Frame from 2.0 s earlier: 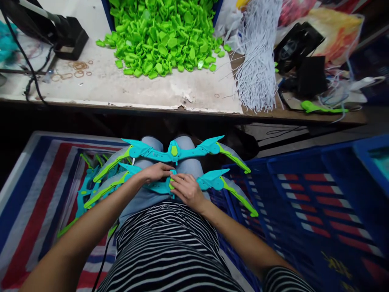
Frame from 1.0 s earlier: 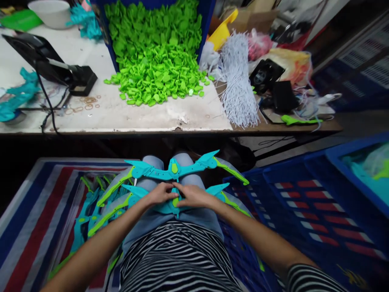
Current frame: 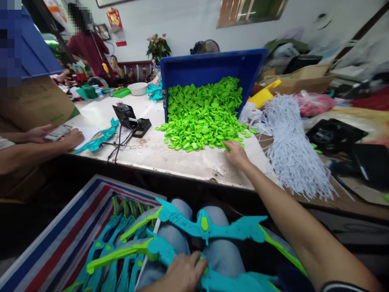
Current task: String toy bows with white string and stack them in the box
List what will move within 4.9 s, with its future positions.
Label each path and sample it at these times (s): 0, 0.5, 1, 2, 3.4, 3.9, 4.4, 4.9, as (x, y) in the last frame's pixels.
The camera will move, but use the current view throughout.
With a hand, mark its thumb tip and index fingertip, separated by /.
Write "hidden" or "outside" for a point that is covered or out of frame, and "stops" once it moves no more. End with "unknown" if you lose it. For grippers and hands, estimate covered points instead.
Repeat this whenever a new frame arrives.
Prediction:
teal and green toy bow: (201, 274) (198, 278) (196, 276) (195, 278) (196, 281) (195, 280) (198, 285) (197, 285)
green plastic cap: (227, 147) (223, 166) (202, 249) (196, 276) (196, 283) (195, 282) hidden hidden
left hand: (201, 290)/(206, 262) (209, 285)/(199, 282) (199, 261)/(193, 271) (202, 274)/(198, 271) (201, 286)/(200, 272) (201, 285)/(195, 268) (187, 291)/(206, 282) (200, 252)/(202, 233)
right hand: (224, 149)/(218, 142) (222, 164)/(226, 159) (202, 254)/(199, 242) (193, 284)/(194, 261) outside/(191, 252) outside/(193, 250) (219, 276)/(212, 258) (265, 171)/(271, 171)

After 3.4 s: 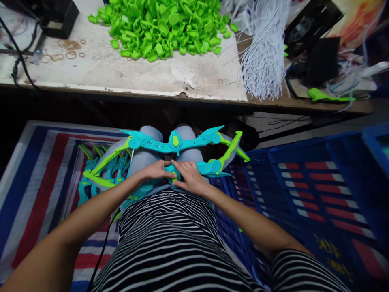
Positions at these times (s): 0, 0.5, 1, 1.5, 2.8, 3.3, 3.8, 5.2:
white string: hidden hidden hidden hidden (229, 142) (225, 146) (224, 139) (163, 196)
white string: hidden hidden hidden hidden (252, 152) (245, 151) (228, 156) (254, 178)
left hand: (178, 176)/(177, 170) (179, 176)/(174, 169) (169, 181)/(182, 173) (177, 159)/(178, 146) (233, 196)/(233, 198) (238, 198)/(238, 199) (250, 202)/(245, 204) (142, 189)/(139, 186)
right hand: (172, 182)/(170, 161) (171, 182)/(171, 159) (192, 165)/(187, 157) (242, 74)/(247, 74) (260, 201)/(258, 203) (259, 204)/(254, 204) (254, 202)/(249, 203) (266, 187)/(263, 190)

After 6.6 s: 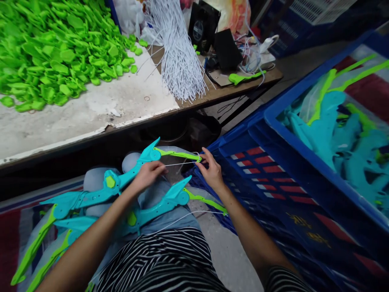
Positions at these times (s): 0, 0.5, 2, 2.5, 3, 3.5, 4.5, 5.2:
teal and green toy bow: (111, 183) (108, 183) (130, 170) (115, 180) (107, 185) (94, 187) (93, 189) (113, 182)
white string: (179, 164) (120, 194) (90, 200) (85, 203) (86, 210) outside outside (22, 228)
left hand: (168, 167)/(166, 171) outside outside outside outside outside outside outside
right hand: (197, 162)/(200, 148) (193, 158)/(195, 146) (101, 182)/(91, 178) (56, 190)/(50, 186) outside outside outside outside

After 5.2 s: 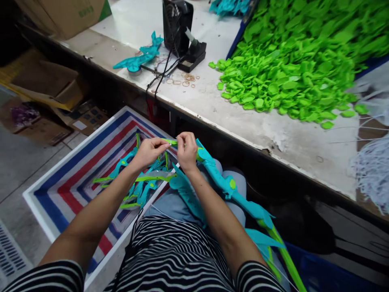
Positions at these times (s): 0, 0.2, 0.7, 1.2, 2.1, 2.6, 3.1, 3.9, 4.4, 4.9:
teal and green toy bow: (202, 215) (202, 215) (206, 210) (206, 228) (206, 228) (201, 232) (199, 231) (201, 234) (200, 232) (203, 230)
white string: hidden hidden (177, 222) (177, 234) (180, 233) (180, 237) (181, 236) (190, 245) (188, 251) (188, 249)
white string: (173, 154) (164, 161) (192, 188) (192, 188) hidden hidden hidden hidden hidden hidden
left hand: (170, 143)/(170, 145) (135, 158)/(138, 159) (160, 199)/(159, 202) (141, 177)/(140, 176) (147, 169)/(142, 168) (146, 168)/(144, 164) (149, 169)/(145, 170) (140, 154)/(138, 156) (148, 158)/(144, 161) (146, 156)/(144, 159)
right hand: (181, 135)/(177, 139) (164, 154)/(158, 152) (147, 180)/(144, 172) (156, 183)/(153, 176) (155, 182)/(153, 175) (144, 169)/(143, 170) (145, 166)/(148, 170) (146, 163)/(146, 168) (147, 157)/(140, 156) (147, 158)/(143, 160)

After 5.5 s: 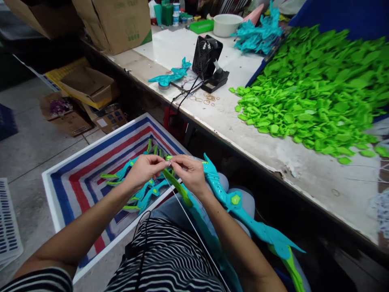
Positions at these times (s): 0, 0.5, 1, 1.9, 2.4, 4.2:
teal and green toy bow: (213, 242) (209, 243) (211, 246) (220, 245) (209, 202) hidden
teal and green toy bow: (235, 201) (235, 201) (235, 201) (222, 209) (222, 197) hidden
white string: (202, 242) (195, 241) (190, 238) (252, 231) (246, 199) hidden
white string: hidden hidden hidden (256, 203) (247, 193) hidden
left hand: (173, 164)/(167, 169) (170, 170)/(170, 173) (171, 168)/(172, 170) (209, 229)/(219, 216) (206, 188)/(217, 181) unknown
right hand: (173, 162)/(170, 166) (172, 169)/(166, 170) (176, 167)/(172, 169) (232, 212)/(224, 207) (264, 205)/(256, 197) (179, 145)/(177, 139)

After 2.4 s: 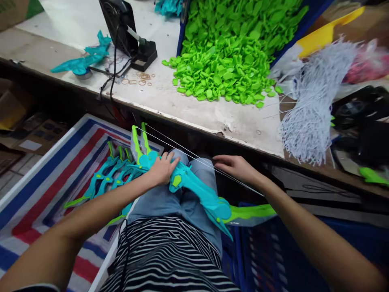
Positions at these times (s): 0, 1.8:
right hand: (216, 163)/(210, 159) (139, 138)/(136, 132)

